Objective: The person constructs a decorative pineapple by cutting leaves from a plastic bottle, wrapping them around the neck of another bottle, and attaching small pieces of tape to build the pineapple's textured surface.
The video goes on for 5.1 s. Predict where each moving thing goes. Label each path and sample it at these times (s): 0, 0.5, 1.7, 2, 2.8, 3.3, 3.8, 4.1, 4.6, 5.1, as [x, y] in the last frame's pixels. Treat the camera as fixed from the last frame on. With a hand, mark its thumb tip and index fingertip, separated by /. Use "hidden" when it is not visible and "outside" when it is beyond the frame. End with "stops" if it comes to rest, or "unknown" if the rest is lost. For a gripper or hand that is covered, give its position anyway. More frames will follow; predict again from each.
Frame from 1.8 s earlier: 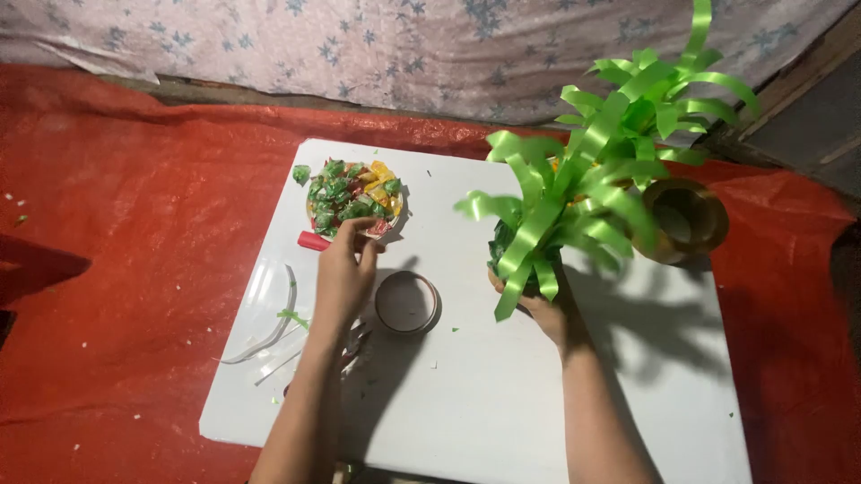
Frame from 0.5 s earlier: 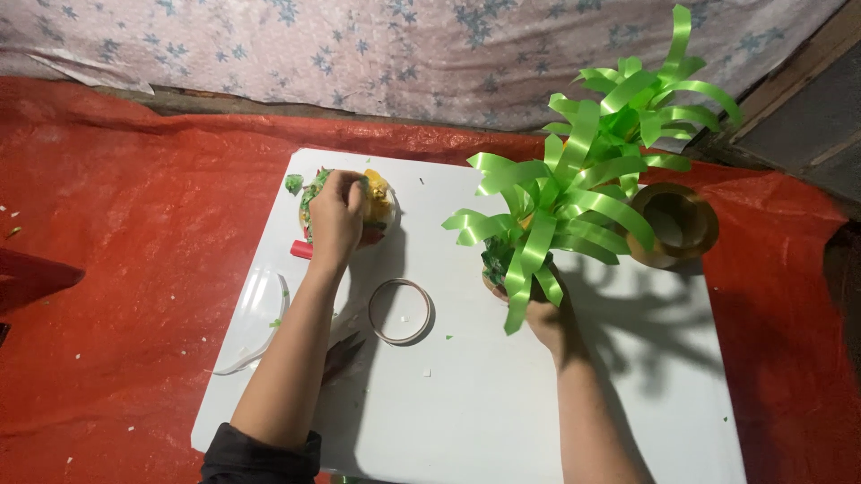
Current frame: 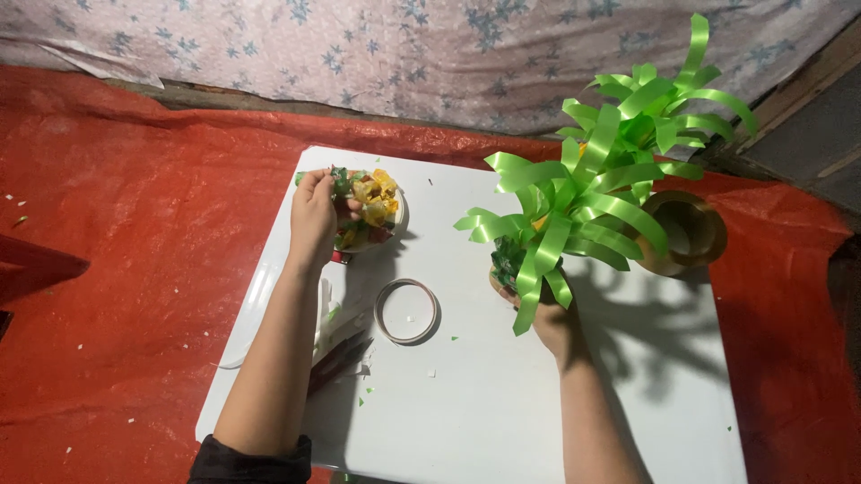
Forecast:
green wrapped candy: [340, 183] [352, 201] [470, 333] [460, 331] [475, 313] [473, 310] [476, 315] [472, 323] [463, 318] [472, 297]
left hand: [328, 181]/[339, 176] [343, 199]/[352, 192] [421, 199]/[424, 199] [366, 190]/[373, 180] [465, 312]/[463, 307] [459, 300]/[464, 307] [460, 302]/[460, 306] [423, 280]/[429, 286] [455, 323]/[455, 312] [470, 306]/[463, 316]
right hand: [508, 275]/[507, 280] [502, 294]/[509, 296] [455, 343]/[455, 342] [448, 344]/[443, 317] [459, 323]/[464, 309] [465, 316]/[466, 306] [459, 322]/[465, 311] [460, 329]/[462, 322] [474, 308]/[470, 306] [479, 298]/[482, 300]

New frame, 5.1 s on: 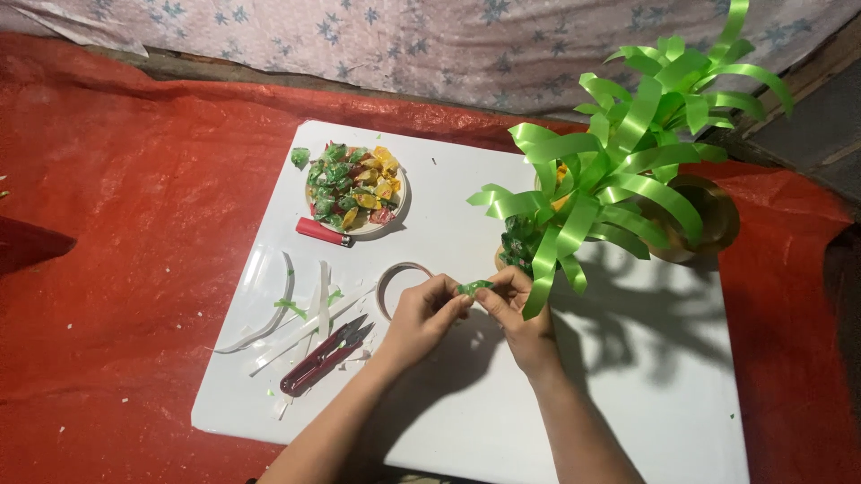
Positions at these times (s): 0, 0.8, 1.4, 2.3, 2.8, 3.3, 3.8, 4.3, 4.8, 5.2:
green wrapped candy: [474, 288] [487, 302] hidden hidden hidden hidden hidden hidden hidden hidden
thin roll of white tape: [402, 286] [402, 286] [423, 296] [455, 274] [451, 274] [437, 285] [440, 292] [441, 296] [440, 295] [438, 283]
maroon thread snips: [326, 356] [326, 356] [326, 356] [347, 339] [330, 340] [438, 357] [461, 340] [473, 334] [470, 331] [383, 345]
left hand: [471, 297]/[464, 308] [465, 306]/[447, 245] [403, 315]/[408, 317] [329, 363]/[351, 344] [312, 365]/[314, 315] [440, 360]/[457, 376] [465, 343]/[474, 358] [468, 339]/[475, 359] [464, 337]/[471, 358] [399, 355]/[387, 324]
right hand: [480, 288]/[483, 291] [477, 306]/[497, 279] [466, 300]/[449, 289] [484, 293]/[481, 303] [484, 290]/[476, 304] [485, 298]/[476, 312] [483, 304]/[471, 316] [486, 310]/[473, 323] [484, 308]/[467, 321] [458, 308]/[442, 300]

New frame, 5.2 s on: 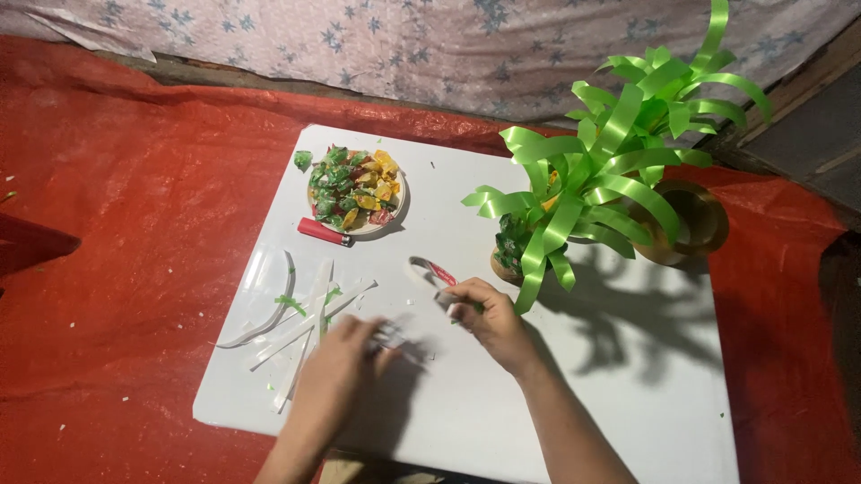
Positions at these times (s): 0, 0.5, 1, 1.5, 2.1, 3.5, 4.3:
green wrapped candy: hidden [462, 311] [458, 311] [450, 301] [459, 281] stops
maroon thread snips: [381, 342] [332, 348] stops
left hand: [396, 353]/[384, 322] [430, 323]/[443, 298] [420, 292]/[422, 294] [445, 296]/[426, 279] [442, 289]/[434, 271] [451, 297]/[448, 296] [448, 294]/[450, 293]
right hand: [454, 306]/[439, 299] [447, 316]/[425, 304] [473, 291]/[450, 265] [491, 270]/[446, 279] [461, 294]/[463, 299] [458, 295]/[459, 299] [457, 295]/[455, 302]

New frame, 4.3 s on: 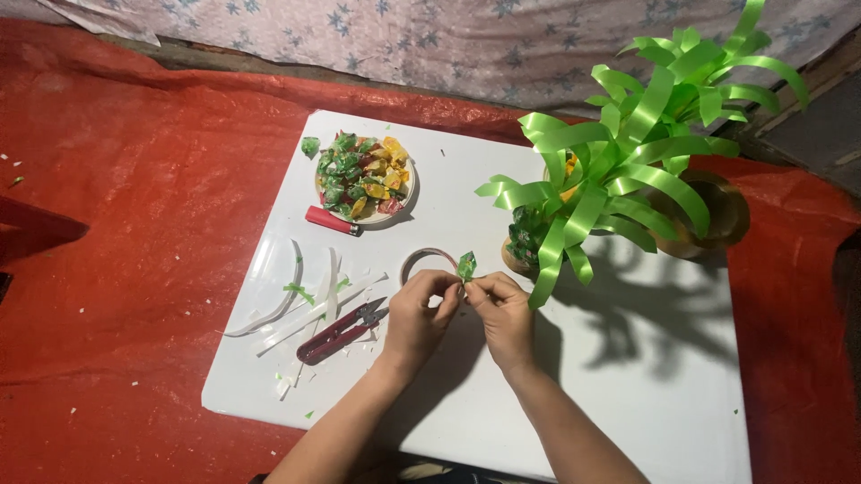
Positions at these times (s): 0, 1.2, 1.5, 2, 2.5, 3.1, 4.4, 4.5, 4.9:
green candy pineapple with ribbon leaves: [540, 221] [540, 221] [540, 221] [540, 221] [540, 221] [546, 225] [518, 220] stops
green wrapped candy: [467, 266] [481, 265] [492, 272] [465, 329] [465, 323] [419, 259] [493, 257] [497, 256] [501, 259]
left hand: [455, 283]/[457, 282] [431, 304]/[443, 303] [461, 344]/[460, 330] [465, 332]/[485, 304] [465, 326]/[475, 316] [416, 266]/[409, 234] [493, 264]/[486, 243] [495, 264]/[488, 246] [502, 267]/[493, 249]
right hand: [464, 285]/[462, 291] [491, 279]/[482, 283] [503, 274]/[493, 276] [465, 327]/[459, 332] [467, 323]/[466, 335] [534, 259]/[551, 243] [526, 278]/[512, 245] [525, 277]/[513, 243] [519, 281]/[521, 240]

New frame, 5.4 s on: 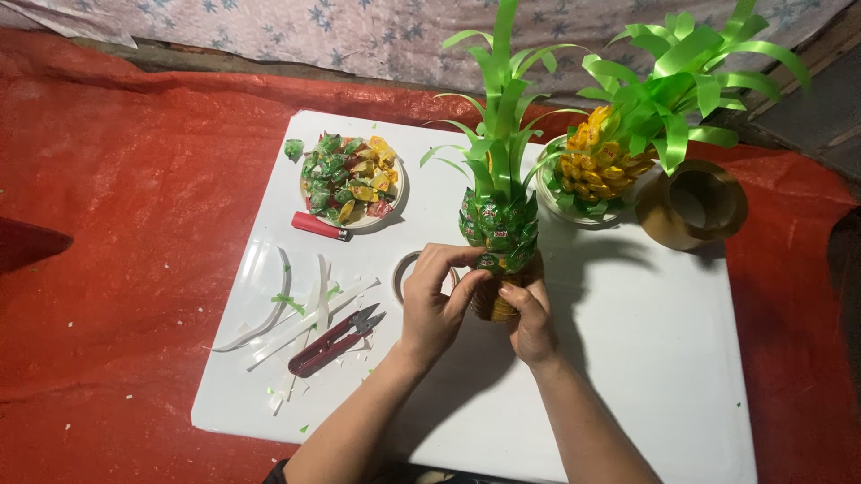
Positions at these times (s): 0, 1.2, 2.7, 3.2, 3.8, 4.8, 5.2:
green candy pineapple with ribbon leaves: [499, 218] [515, 226] [508, 232] [502, 238] [501, 230] [525, 237] [508, 236]
left hand: [488, 270]/[480, 249] [496, 284]/[482, 248] [492, 292]/[462, 223] [485, 296]/[458, 224] [489, 292]/[452, 226] [489, 290]/[465, 228] [484, 278]/[456, 236]
right hand: [504, 282]/[502, 243] [502, 283]/[519, 238] [489, 287]/[506, 240] [482, 304]/[522, 233] [499, 295]/[517, 242] [509, 291]/[568, 226] [482, 295]/[563, 231]

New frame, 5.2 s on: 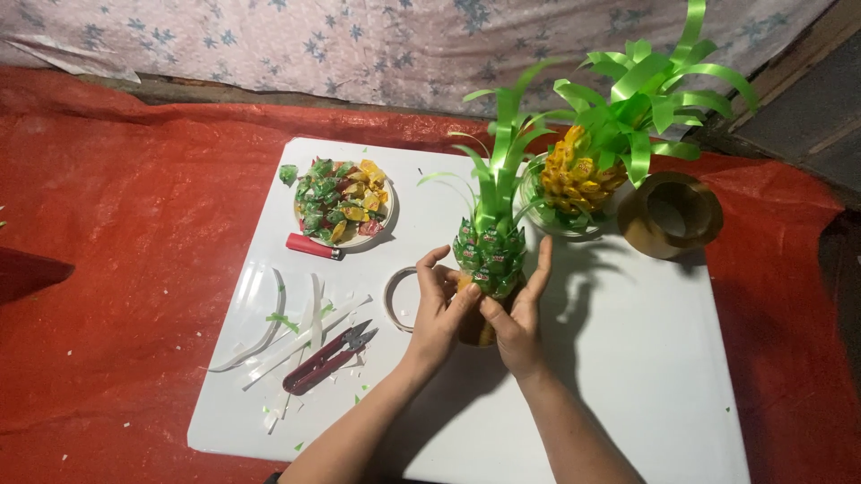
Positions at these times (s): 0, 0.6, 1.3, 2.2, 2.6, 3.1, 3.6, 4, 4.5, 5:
green candy pineapple with ribbon leaves: [490, 245] [483, 244] [485, 241] [490, 247] [498, 250] [501, 249] [499, 253] [507, 248] [505, 253] [538, 239]
left hand: [473, 288]/[446, 248] [461, 284]/[441, 249] [465, 287]/[441, 244] [472, 300]/[436, 234] [482, 305]/[447, 238] [470, 298]/[439, 236] [477, 301]/[438, 237] [469, 293]/[445, 239] [476, 299]/[445, 240] [481, 311]/[488, 290]
right hand: [470, 302]/[545, 240] [456, 307]/[539, 241] [483, 300]/[548, 239] [493, 306]/[551, 232] [504, 309]/[548, 232] [499, 311]/[536, 231] [533, 318]/[504, 272] [543, 303]/[523, 277] [536, 304]/[501, 273] [549, 294]/[496, 277]

